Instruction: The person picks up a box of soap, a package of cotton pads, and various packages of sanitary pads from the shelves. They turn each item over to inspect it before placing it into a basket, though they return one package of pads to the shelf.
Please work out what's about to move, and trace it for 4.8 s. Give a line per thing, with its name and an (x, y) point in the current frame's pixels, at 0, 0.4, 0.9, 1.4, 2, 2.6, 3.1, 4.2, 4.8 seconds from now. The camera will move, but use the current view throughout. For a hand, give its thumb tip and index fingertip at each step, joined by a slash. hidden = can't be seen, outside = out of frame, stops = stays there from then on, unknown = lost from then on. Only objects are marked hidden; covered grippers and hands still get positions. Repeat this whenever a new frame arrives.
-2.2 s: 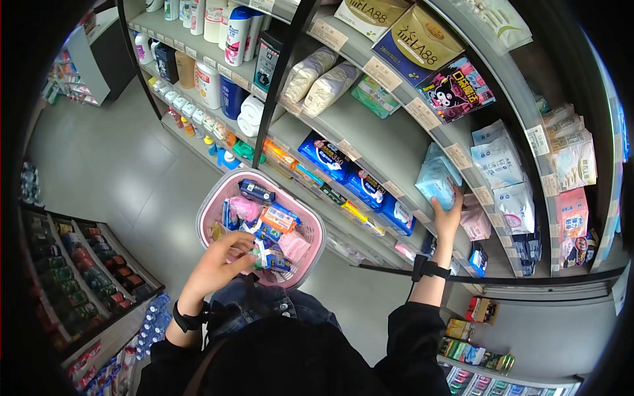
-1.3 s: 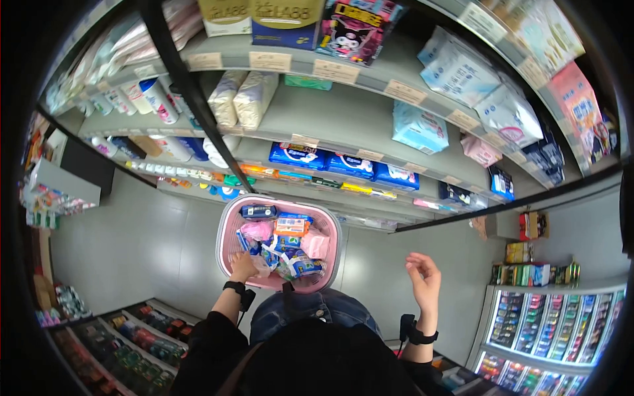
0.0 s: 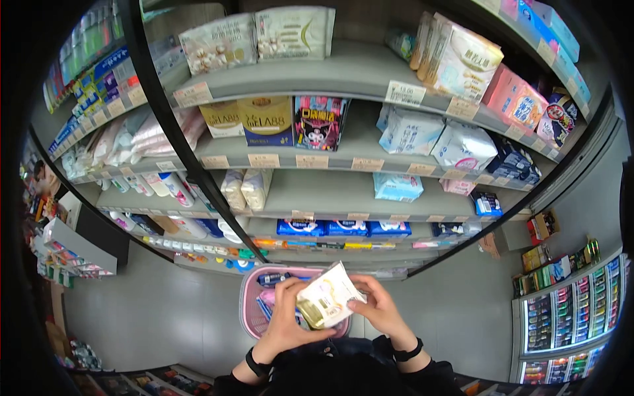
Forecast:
gold and white LA88 pad package: (328, 297) (339, 296) (335, 291) (306, 307) (314, 298) (192, 165) (201, 131) (214, 129) (217, 127)
left hand: (327, 326)/(307, 286) (314, 310)/(301, 276) (309, 300)/(297, 283) (280, 305)/(294, 274) (321, 308)/(291, 268) (228, 173)/(173, 166) (232, 133)/(183, 129) (229, 148)/(215, 119) (242, 176)/(231, 158)
right hand: (349, 306)/(348, 278) (353, 302)/(357, 272) (339, 314)/(355, 287) (332, 324)/(339, 294) (330, 320)/(339, 299) (355, 321)/(359, 301) (367, 331)/(367, 313) (364, 332)/(361, 315) (359, 327)/(357, 313)

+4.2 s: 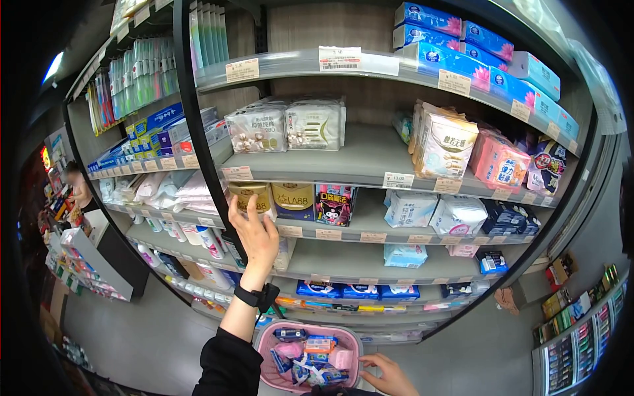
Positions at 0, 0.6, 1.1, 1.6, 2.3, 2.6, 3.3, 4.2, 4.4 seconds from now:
blue pad package with green leaf logo: (334, 375) (334, 375) (334, 375) (336, 372) (329, 337) (353, 346) (353, 343) (354, 353) (355, 353)
left hand: (264, 218)/(254, 195) (273, 241)/(265, 226) (313, 368)/(306, 366) (331, 368)/(328, 359) (316, 348)/(320, 335) (337, 360)/(339, 328) (327, 344)/(332, 336) (339, 366)/(335, 334) (341, 367)/(337, 336)
right hand: (364, 374)/(363, 359) (361, 371)/(360, 359) (365, 374)/(364, 365) (367, 378)/(367, 368) (363, 366)/(372, 346) (368, 362)/(381, 337) (375, 363)/(375, 361) (370, 365)/(384, 341) (369, 365)/(380, 344)

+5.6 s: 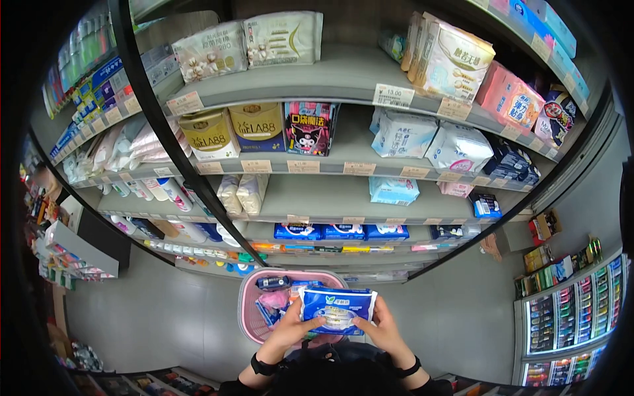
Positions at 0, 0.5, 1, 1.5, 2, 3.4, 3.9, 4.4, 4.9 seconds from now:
blue pad package with green leaf logo: (337, 311) (333, 310) (334, 309) (330, 316) (309, 327) hidden hidden hidden hidden
left hand: (325, 319)/(321, 296) (324, 316)/(319, 295) (324, 315)/(320, 293) (320, 322)/(316, 299) (285, 348)/(281, 327) (261, 350)/(256, 341) (260, 344)/(256, 335) (256, 328)/(255, 322) (274, 287)/(275, 292)
right hand: (354, 320)/(360, 296) (353, 315)/(355, 297) (353, 316)/(354, 297) (346, 324)/(355, 296) (323, 332)/(326, 312) (351, 146)/(358, 138) (349, 147)/(354, 139) (339, 229)/(332, 225) (382, 316)/(379, 311)

